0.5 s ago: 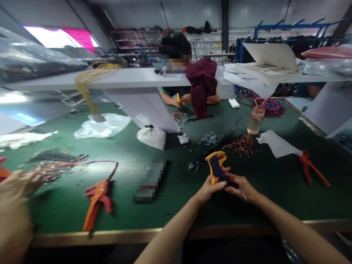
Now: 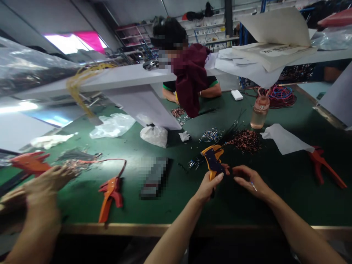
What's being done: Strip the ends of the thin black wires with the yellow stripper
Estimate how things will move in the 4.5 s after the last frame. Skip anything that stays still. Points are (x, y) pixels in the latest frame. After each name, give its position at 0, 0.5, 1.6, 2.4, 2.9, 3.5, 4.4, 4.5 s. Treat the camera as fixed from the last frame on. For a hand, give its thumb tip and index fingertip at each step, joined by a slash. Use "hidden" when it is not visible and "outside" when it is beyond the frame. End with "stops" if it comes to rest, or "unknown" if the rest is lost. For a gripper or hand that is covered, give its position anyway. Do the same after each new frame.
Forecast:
yellow and navy wire stripper: (213, 162) (219, 168) (224, 172) (224, 177) (213, 166) (212, 165) (225, 172) (225, 172)
thin black wire with blue tip: (246, 180) (249, 174) (249, 164) (253, 164) (256, 164) (239, 185) (240, 195) (240, 196)
left hand: (224, 175)/(227, 168) (223, 188)/(232, 174) (226, 193)/(236, 180) (232, 194)/(234, 191) (222, 182)/(226, 176) (218, 181)/(230, 171) (225, 194)/(237, 187) (224, 193)/(237, 187)
right hand: (234, 179)/(230, 172) (237, 170)/(231, 175) (249, 161)/(250, 166) (245, 163)/(246, 168) (248, 161)/(248, 168) (237, 174)/(235, 170) (237, 178)/(240, 180) (236, 179)/(239, 180)

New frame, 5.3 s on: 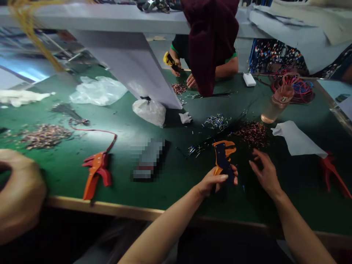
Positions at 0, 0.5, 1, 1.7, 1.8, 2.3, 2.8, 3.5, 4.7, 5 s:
yellow and navy wire stripper: (222, 158) (217, 155) (225, 159) (222, 157) (225, 160) (230, 164) (229, 164) (223, 160) (231, 174) (231, 169)
thin black wire with blue tip: (246, 183) (248, 176) (257, 168) (266, 163) (267, 164) (252, 175) (248, 177) (263, 171) (259, 168) (258, 166)
left hand: (227, 178)/(235, 171) (223, 171)/(234, 163) (231, 181)/(239, 171) (232, 178)/(234, 166) (233, 181)/(236, 168) (237, 188)/(240, 173) (238, 184)/(239, 175) (235, 180)/(235, 171) (239, 195)/(237, 193) (241, 189)/(236, 190)
right hand: (251, 161)/(251, 151) (245, 176)/(240, 175) (252, 169)/(250, 168) (260, 161)/(258, 163) (260, 161)/(259, 164) (246, 170)/(246, 175) (243, 171)/(243, 177) (255, 167)/(253, 172) (254, 166)/(251, 171) (254, 163)/(252, 169)

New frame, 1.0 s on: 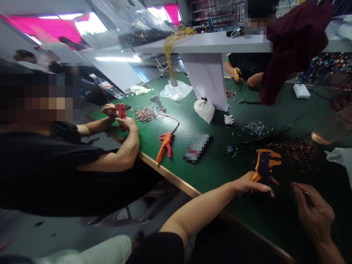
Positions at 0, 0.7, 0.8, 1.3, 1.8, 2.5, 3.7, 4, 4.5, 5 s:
yellow and navy wire stripper: (264, 167) (261, 164) (263, 168) (268, 174) (268, 173) (262, 168) (267, 185) (268, 180) (261, 169) (270, 180)
thin black wire with blue tip: (300, 190) (315, 189) (317, 190) (295, 195) (289, 195) (310, 196) (305, 191) (304, 188) (289, 188) (284, 208)
left hand: (270, 191)/(276, 185) (271, 189)/(271, 178) (272, 193)/(273, 181) (275, 201)/(277, 188) (277, 197)/(275, 189) (273, 192)/(271, 184) (275, 210)/(270, 207) (279, 205)/(269, 203) (270, 194)/(278, 181) (271, 206)/(281, 200)
right hand: (293, 188)/(290, 187) (307, 183)/(302, 185) (307, 183)/(304, 187) (288, 187)/(286, 192) (283, 187)/(282, 193) (301, 188)/(297, 193) (300, 186)/(293, 190) (299, 183)/(294, 189) (285, 183)/(281, 190) (280, 187)/(277, 193)

